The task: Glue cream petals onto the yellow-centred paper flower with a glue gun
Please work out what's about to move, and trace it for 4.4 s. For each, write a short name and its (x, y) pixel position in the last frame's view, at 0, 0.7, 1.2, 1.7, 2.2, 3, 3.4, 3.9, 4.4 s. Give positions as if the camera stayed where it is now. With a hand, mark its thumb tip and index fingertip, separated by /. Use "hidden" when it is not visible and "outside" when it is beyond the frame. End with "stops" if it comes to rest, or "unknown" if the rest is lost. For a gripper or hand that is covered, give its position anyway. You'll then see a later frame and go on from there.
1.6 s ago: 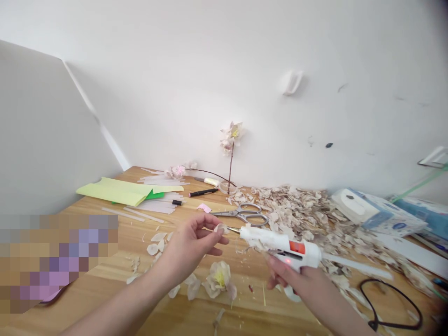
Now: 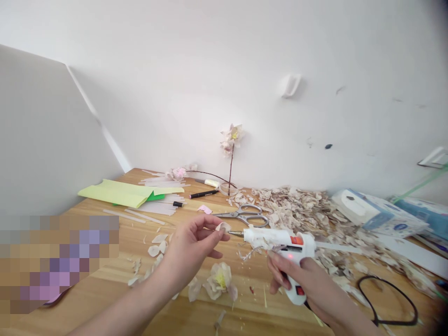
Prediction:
white hot glue gun: (284, 248) (287, 248) (288, 249) (290, 250) (276, 243) (253, 246) (248, 247) stops
yellow-centred cream paper flower head: (220, 281) (220, 281) (220, 281) (220, 281) (220, 281) (220, 281) (220, 281) (220, 281) (236, 263)
cream petal: (223, 228) (224, 230) (224, 229) (224, 229) (212, 216) (151, 170) (134, 163) (171, 180) (181, 187)
left hand: (229, 227)/(223, 226) (230, 228)/(225, 228) (231, 227)/(226, 229) (230, 227)/(225, 228) (217, 213)/(212, 214) (156, 172)/(151, 171) (139, 165)/(133, 163) (175, 182)/(172, 182) (185, 188)/(184, 185)
right hand: (267, 251)/(286, 285) (269, 249)/(287, 283) (269, 251)/(290, 285) (269, 252)/(291, 286) (261, 244)/(265, 261) (265, 265)/(273, 239) (300, 281)/(309, 254) (234, 298)/(231, 253) (245, 272)/(260, 241)

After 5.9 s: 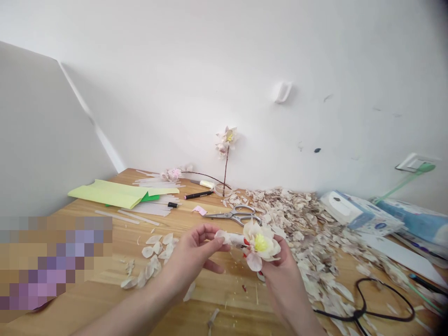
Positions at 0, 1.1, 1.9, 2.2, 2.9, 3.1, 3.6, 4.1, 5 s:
yellow-centred cream paper flower head: (260, 245) (256, 249) (251, 254) (250, 255) (250, 256) (249, 256) (248, 256) (248, 255) (246, 252)
cream petal: (223, 238) (230, 249) (232, 251) (231, 251) (231, 251) (231, 250) (231, 249) hidden hidden
left hand: (227, 235)/(222, 234) (236, 247)/(233, 248) (238, 249)/(234, 250) (240, 252)/(234, 252) (239, 251)/(235, 250) (238, 251)/(235, 249) (235, 247)/(236, 249) (231, 246)/(238, 246) (217, 234)/(227, 238)
right hand: (246, 250)/(262, 235) (248, 254)/(269, 242) (245, 262)/(270, 248) (244, 261)/(269, 249) (245, 260)/(270, 252) (244, 262)/(270, 253) (246, 262)/(270, 253) (248, 261)/(268, 254) (243, 259)/(263, 241)

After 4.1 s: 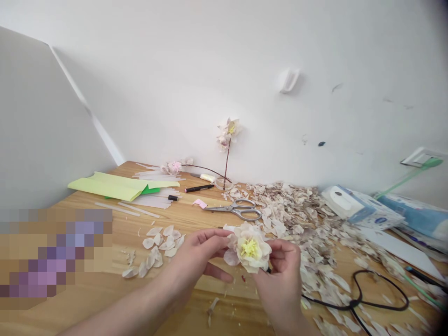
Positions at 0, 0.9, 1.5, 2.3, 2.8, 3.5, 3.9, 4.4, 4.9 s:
yellow-centred cream paper flower head: (249, 247) (246, 245) (249, 240) (249, 243) (245, 244) (220, 263) (217, 267) (222, 270) (235, 277)
left hand: (232, 238)/(239, 239) (218, 227)/(227, 230) (220, 227)/(232, 229) (219, 227)/(231, 229) (220, 224)/(223, 216) (182, 187)/(177, 175) (183, 196)/(176, 190) (180, 197)/(179, 207) (169, 214)/(164, 221)
right hand: (248, 254)/(269, 246) (243, 251)/(263, 234) (252, 247)/(274, 235) (251, 251)/(271, 240) (249, 251)/(268, 240) (232, 268)/(233, 245) (227, 280)/(230, 258) (243, 283)/(241, 257) (254, 268)/(247, 266)

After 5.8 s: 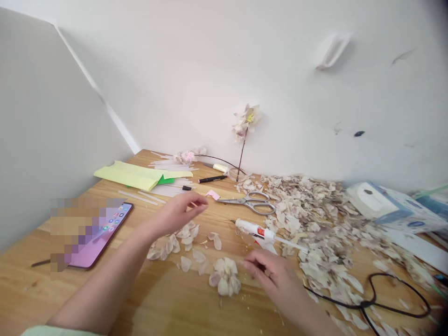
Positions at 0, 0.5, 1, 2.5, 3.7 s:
yellow-centred cream paper flower head: (225, 276) (225, 276) (225, 276) (220, 266) (228, 269)
cream petal: hidden hidden hidden (213, 202) (237, 236)
left hand: (203, 207)/(206, 208) (171, 219)/(183, 218) (175, 204)/(178, 207) (216, 201)/(214, 197) (243, 233)/(242, 235)
right hand: (247, 260)/(250, 274) (271, 256)/(285, 277) unknown

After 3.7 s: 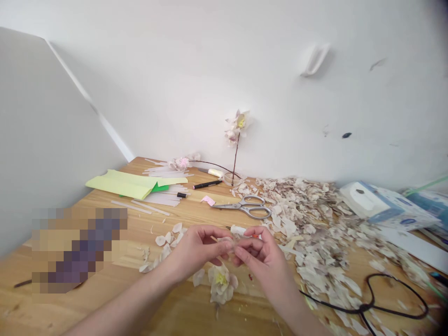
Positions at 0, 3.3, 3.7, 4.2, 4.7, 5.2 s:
white hot glue gun: (242, 231) hidden (275, 259) (279, 259) (272, 259) (273, 256)
cream petal: (230, 245) (219, 224) stops
left hand: (235, 242)/(235, 243) (221, 223)/(221, 220) stops

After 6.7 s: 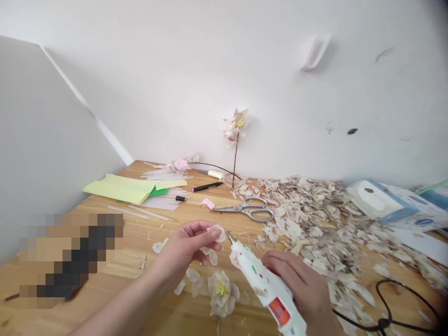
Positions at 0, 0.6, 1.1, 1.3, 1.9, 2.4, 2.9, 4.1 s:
white hot glue gun: (267, 290) (267, 293) (260, 276) (255, 265) (255, 276) stops
yellow-centred cream paper flower head: (222, 292) (222, 292) (222, 292) (222, 292) (222, 292) (221, 293) (250, 250) (251, 240)
cream petal: (218, 232) (217, 230) (212, 224) (212, 222) (186, 197) (190, 200) (192, 203) (211, 221)
left hand: (220, 231)/(219, 232) (220, 230)/(218, 229) (212, 224)/(210, 223) (210, 225)/(209, 220) (183, 200)/(183, 195) (189, 203)/(187, 199) (193, 204)/(191, 203) (211, 219)/(210, 217)
right hand: (271, 273)/(262, 270) (270, 276)/(263, 273) (271, 267)/(260, 259) (276, 269)/(258, 253) (285, 289)/(258, 254) (236, 295)/(219, 249) (249, 253)/(261, 214) (255, 240)/(279, 217)

